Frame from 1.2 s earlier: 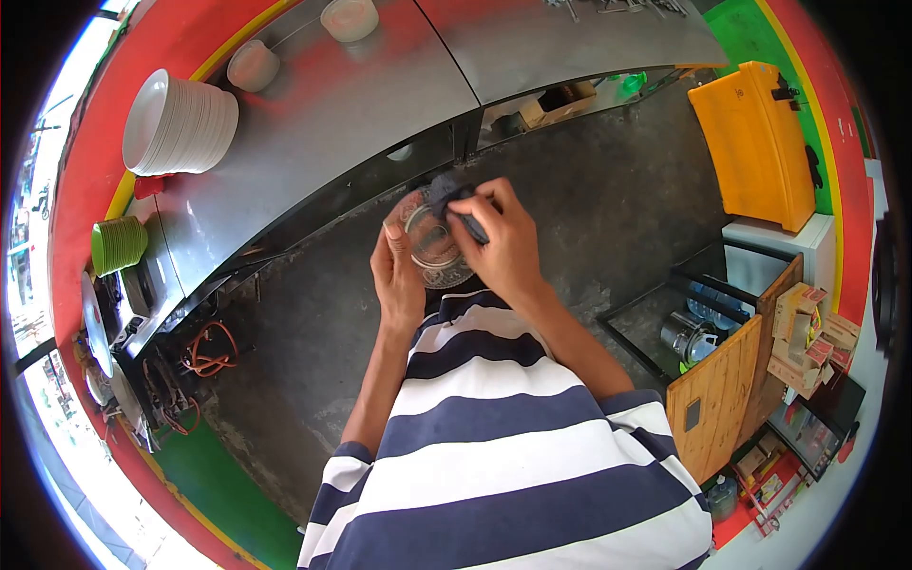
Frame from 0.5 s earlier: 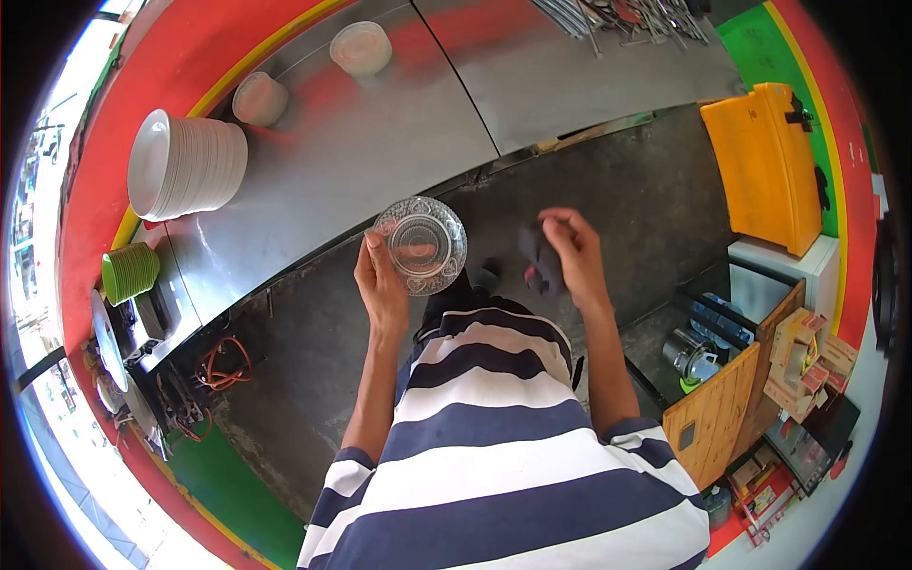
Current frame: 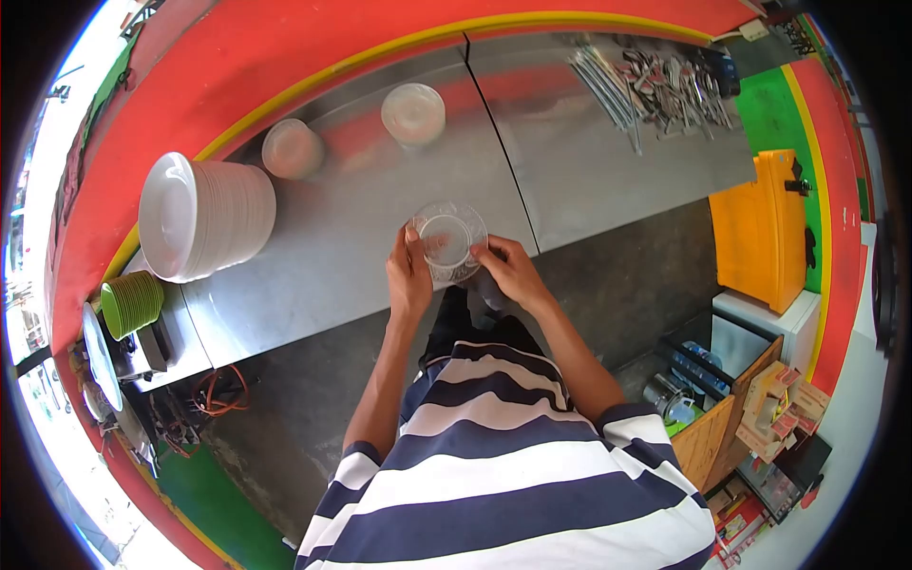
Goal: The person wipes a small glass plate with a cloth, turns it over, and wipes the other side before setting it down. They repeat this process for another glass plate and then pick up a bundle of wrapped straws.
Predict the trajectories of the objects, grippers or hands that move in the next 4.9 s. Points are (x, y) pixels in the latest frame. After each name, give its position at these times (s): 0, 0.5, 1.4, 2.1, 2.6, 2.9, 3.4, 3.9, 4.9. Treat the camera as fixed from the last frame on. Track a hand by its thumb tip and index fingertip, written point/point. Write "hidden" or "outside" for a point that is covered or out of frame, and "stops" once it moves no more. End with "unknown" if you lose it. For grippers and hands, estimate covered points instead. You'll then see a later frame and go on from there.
small clear glass plate: (447, 241) (408, 113) (393, 114) (356, 123) stops
dark grey cloth: (490, 288) (437, 162) (443, 154) (436, 176) (465, 179) (499, 182) (640, 169) (639, 161) (634, 172)
left hand: (410, 228)/(417, 224) (375, 110)/(370, 108) (363, 115)/(368, 112) (386, 200)/(368, 187) (445, 215)/(421, 190) (462, 205)/(431, 185) (534, 181)/(502, 166) (534, 173)/(504, 162) (532, 174)/(502, 161)
right hand: (474, 248)/(469, 254) (427, 115)/(435, 134) (411, 108)/(422, 121) (431, 190)/(436, 170) (460, 181)/(470, 168) (492, 189)/(500, 175) (632, 175)/(641, 168) (630, 165)/(637, 158) (632, 180)/(634, 170)

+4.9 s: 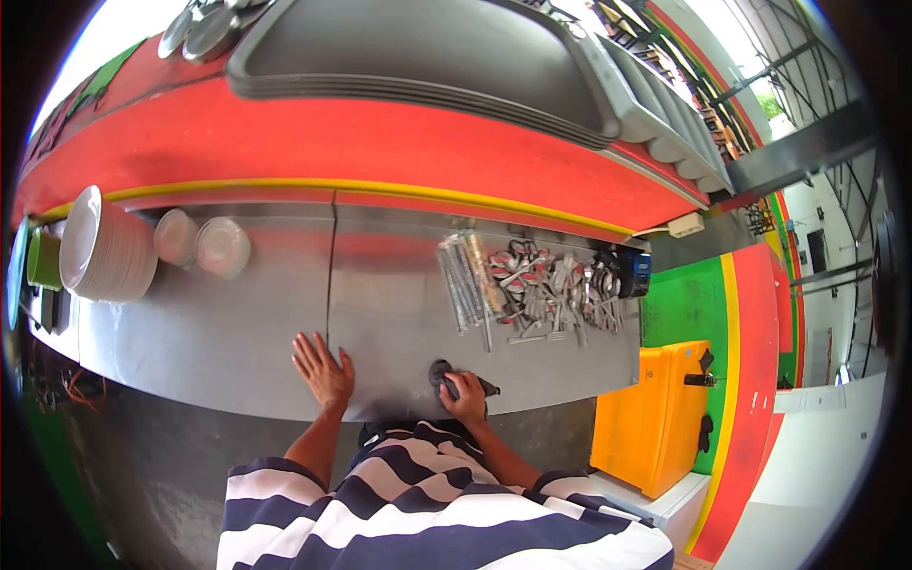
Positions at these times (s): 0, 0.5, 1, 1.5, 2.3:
dark grey cloth: (445, 379) (558, 352) (565, 337) (560, 345) (560, 345)
wrapped straw: hidden (481, 325) (481, 325) (479, 300) (485, 261)
left hand: (338, 352)/(312, 332) (390, 341)/(361, 340) (431, 331)/(401, 330) stops
right hand: (445, 385)/(450, 375) (550, 354)/(559, 349) (556, 340)/(571, 333) (467, 302)/(477, 281) (481, 271)/(481, 270)

